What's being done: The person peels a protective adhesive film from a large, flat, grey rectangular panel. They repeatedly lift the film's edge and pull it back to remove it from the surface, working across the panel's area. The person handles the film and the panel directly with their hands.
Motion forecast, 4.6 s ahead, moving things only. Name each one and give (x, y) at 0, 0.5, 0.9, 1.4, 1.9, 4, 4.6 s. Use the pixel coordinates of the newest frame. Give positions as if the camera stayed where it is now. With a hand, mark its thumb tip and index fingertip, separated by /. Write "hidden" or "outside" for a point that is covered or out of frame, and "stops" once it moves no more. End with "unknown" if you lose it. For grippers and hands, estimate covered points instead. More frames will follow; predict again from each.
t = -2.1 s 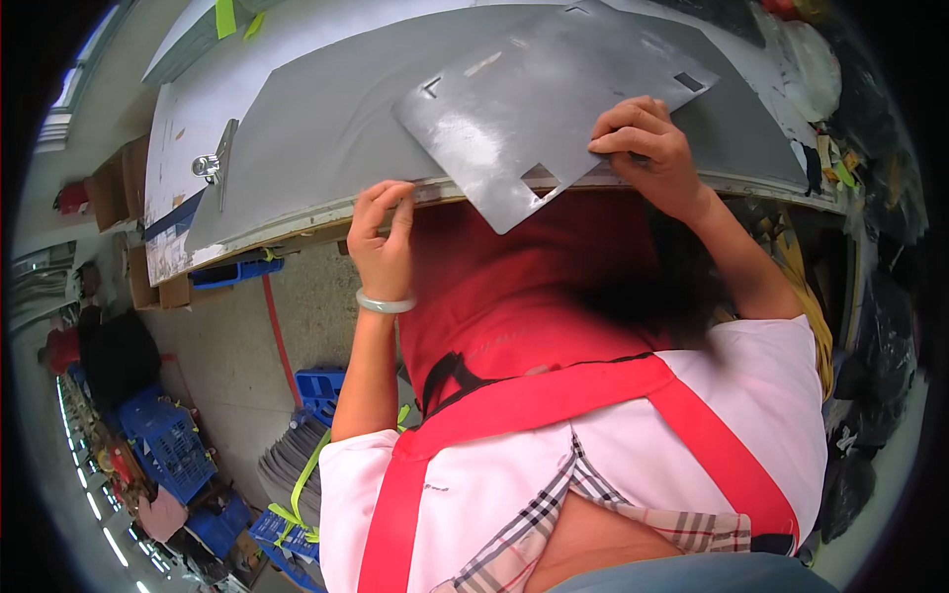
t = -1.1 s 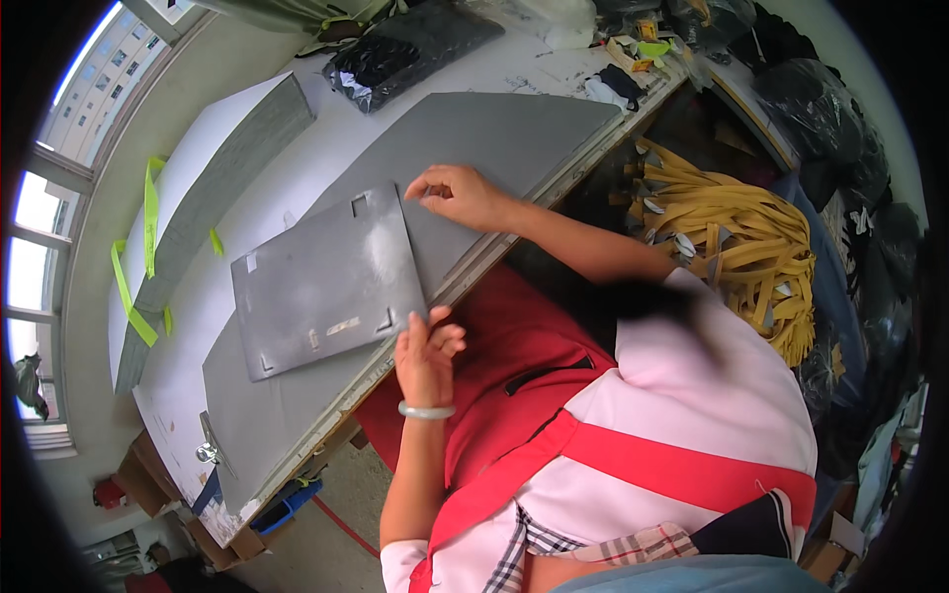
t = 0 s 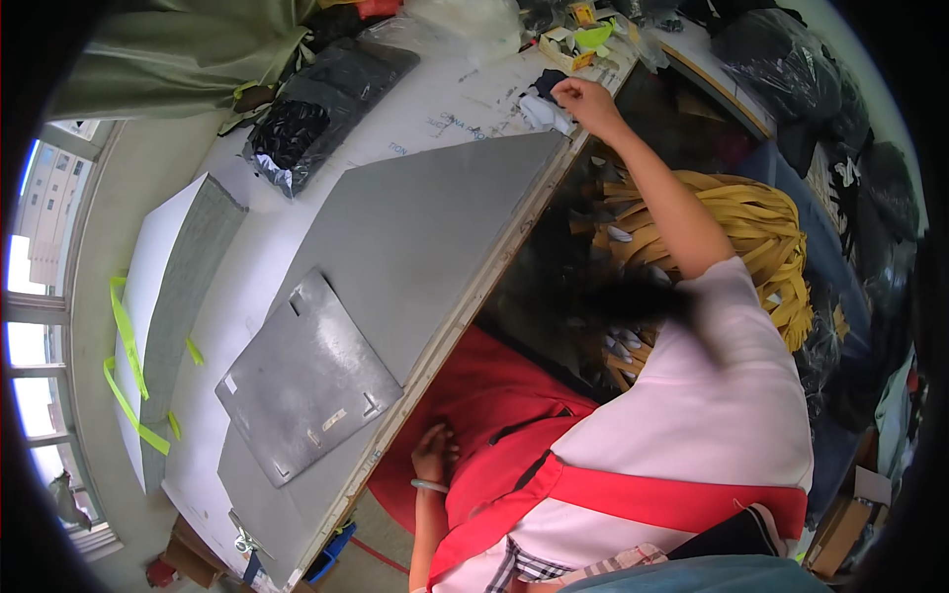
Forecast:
small white tailor's chalk: hidden hidden hidden hidden hidden (575, 4) (438, 249)
left hand: (440, 432)/(443, 423) (429, 427)/(432, 422) (437, 434)/(438, 420) (438, 439)/(438, 425) (440, 434)/(438, 423) (448, 409)/(446, 398) (291, 486)/(287, 473)
right hand: (552, 95)/(552, 94) (576, 50)/(581, 55) (569, 48)/(583, 55) (566, 51)/(570, 51) (560, 63)/(559, 61) (583, 3)/(569, 4) (406, 232)/(418, 245)

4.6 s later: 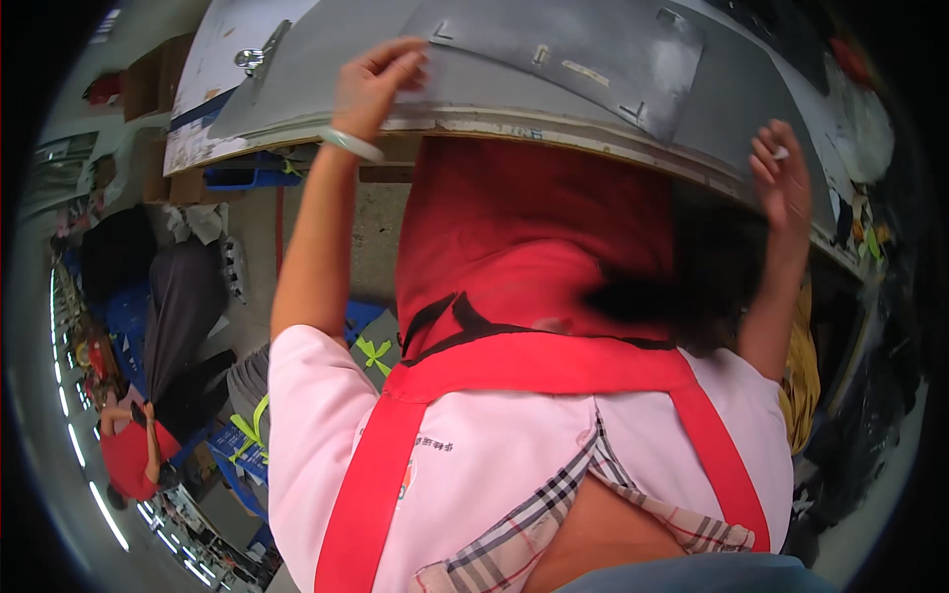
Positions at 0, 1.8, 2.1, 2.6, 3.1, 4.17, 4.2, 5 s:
grey rectangular slotted template: (571, 37) (571, 37) (571, 37) (571, 37) (571, 37) (543, 46) (543, 46) (555, 46)
small white tailor's chalk: (780, 153) hidden hidden hidden (869, 195) (679, 131) stops

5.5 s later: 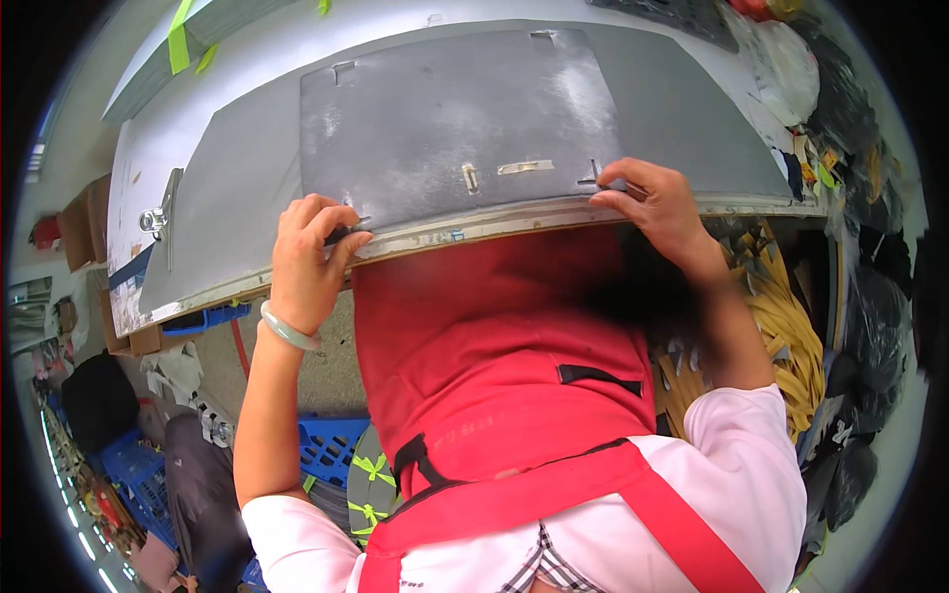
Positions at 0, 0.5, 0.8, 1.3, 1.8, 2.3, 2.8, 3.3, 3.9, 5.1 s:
small white tailor's chalk: (615, 184) (617, 188) (615, 186) (614, 184) hidden hidden hidden (633, 165) (597, 177) (599, 117)
left hand: (365, 236)/(351, 222) (361, 237)/(350, 224) (359, 234)/(349, 222) (119, 564)/(73, 503) (315, 123)/(323, 64) (515, 81)/(512, 77) (504, 91)/(505, 90) (477, 96)/(472, 80) unknown
right hand: (596, 196)/(606, 183) (597, 198)/(606, 187) (596, 194)/(604, 186) (597, 192)/(605, 185) (613, 184)/(621, 179) (624, 154)/(631, 152) (651, 140)/(634, 119) (631, 170)/(622, 171) (605, 172)/(604, 167) (597, 123)/(593, 117)

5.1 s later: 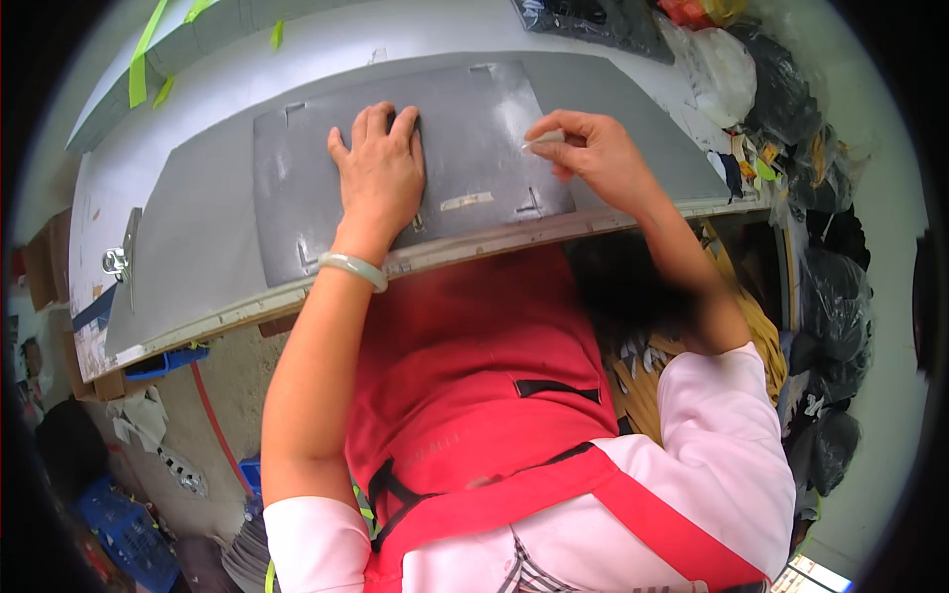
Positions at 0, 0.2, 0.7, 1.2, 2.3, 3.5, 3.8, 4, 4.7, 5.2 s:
small white tailor's chalk: (534, 144) (506, 112) (498, 59) (494, 62) (314, 90) (306, 199) (313, 209) (318, 215) (333, 237) (339, 224)
left hand: (412, 134)/(410, 111) (413, 138)/(411, 114) (415, 141)/(413, 116) (415, 140)/(413, 116) (430, 139)/(413, 109) (438, 136)/(420, 106) (432, 135)/(420, 112) (438, 133)/(428, 112) (435, 135)/(423, 111) (429, 138)/(418, 109)
right hand: (533, 150)/(529, 144) (507, 113)/(502, 109) (490, 62)/(489, 60) (490, 63)/(492, 62) (308, 96)/(311, 93) (305, 195)/(316, 191) (321, 227)/(328, 219) (328, 215)/(332, 212) (342, 238)/(341, 228) (336, 232)/(334, 220)

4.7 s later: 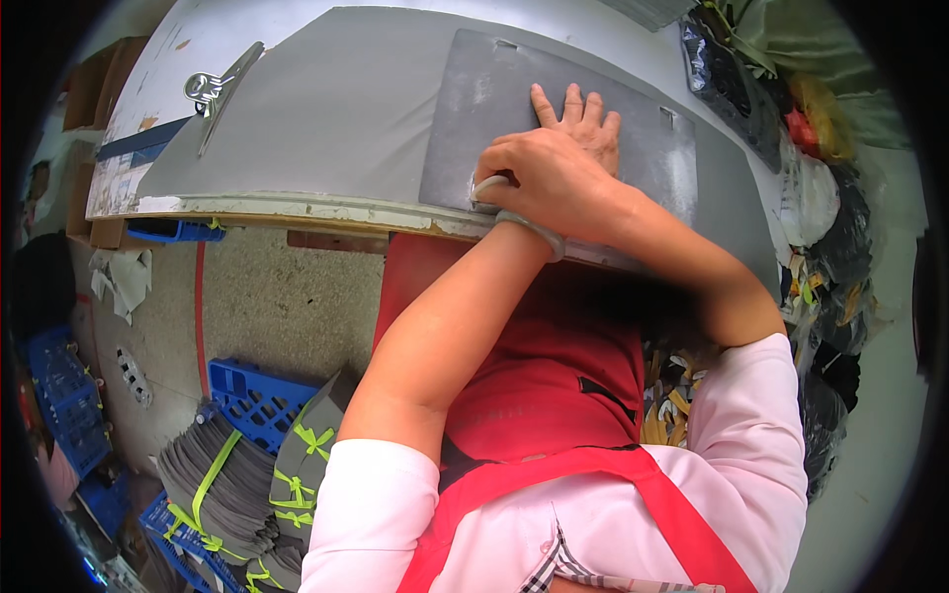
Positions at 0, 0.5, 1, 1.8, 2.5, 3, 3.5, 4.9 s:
grey rectangular slotted template: (564, 135) (564, 135) (564, 135) (589, 137) (658, 107) (675, 98) (613, 108) (571, 147)
small white tailor's chalk: (488, 184) (517, 178) (693, 166) (694, 159) (751, 176) (789, 216) (747, 175) (678, 169)
grey fabric sheet with white backing: (383, 111) (383, 111) (383, 111) (383, 111) (383, 111) (408, 112) (252, 101) (299, 71)
left hand: (608, 143)/(603, 116) (602, 143)/(601, 112) (593, 137)/(592, 111) (617, 298)/(628, 289) (637, 233)/(645, 224) (645, 88)/(652, 70) (130, 163)/(128, 161) (465, 213)/(469, 198)
right hand: (500, 190)/(496, 179) (514, 183)/(511, 170) (702, 167)/(693, 163) (702, 162)/(690, 156) (759, 181)/(745, 160) (790, 219)/(777, 192) (751, 180)/(728, 157) (684, 169)/(675, 169)

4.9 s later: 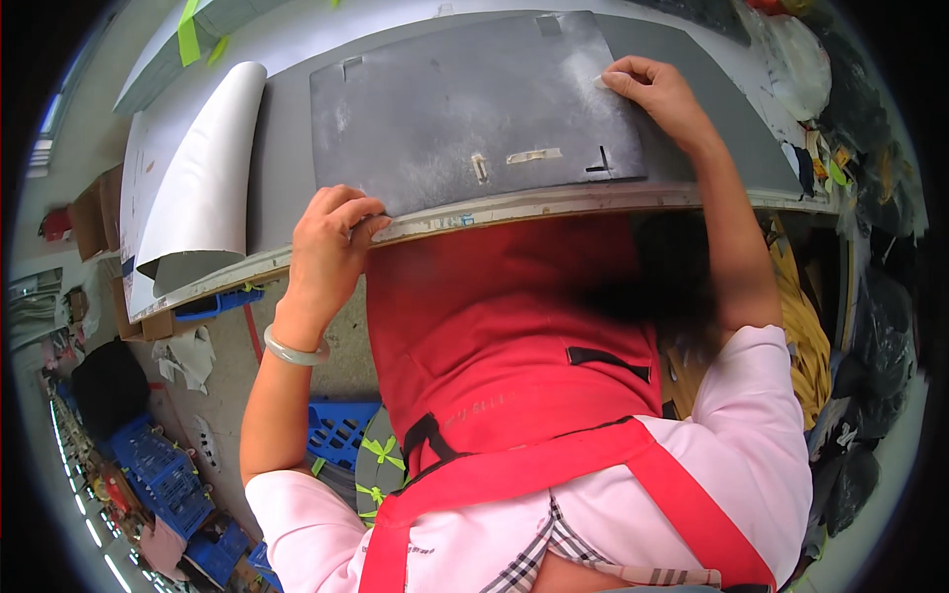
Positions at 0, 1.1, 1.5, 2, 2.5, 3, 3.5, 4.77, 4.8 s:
small white tailor's chalk: (602, 80) (602, 85) (614, 85) (603, 165) (625, 160) (594, 85) (556, 28) (364, 59) (365, 60)
left hand: (380, 220)/(376, 206) (373, 220)/(373, 207) (453, 149)/(452, 135) (491, 101)/(495, 83) (491, 101)/(496, 79) (488, 105)/(494, 83) (491, 109)/(498, 86) (505, 115)/(505, 80) (505, 114)/(505, 80)
right hand: (605, 77)/(603, 80) (604, 84)/(604, 86) (606, 84)/(606, 83) (614, 165)/(613, 161) (619, 163)/(622, 160) (597, 88)/(600, 83) (556, 22)/(559, 21) (362, 54)/(369, 48) (363, 55)/(369, 50)

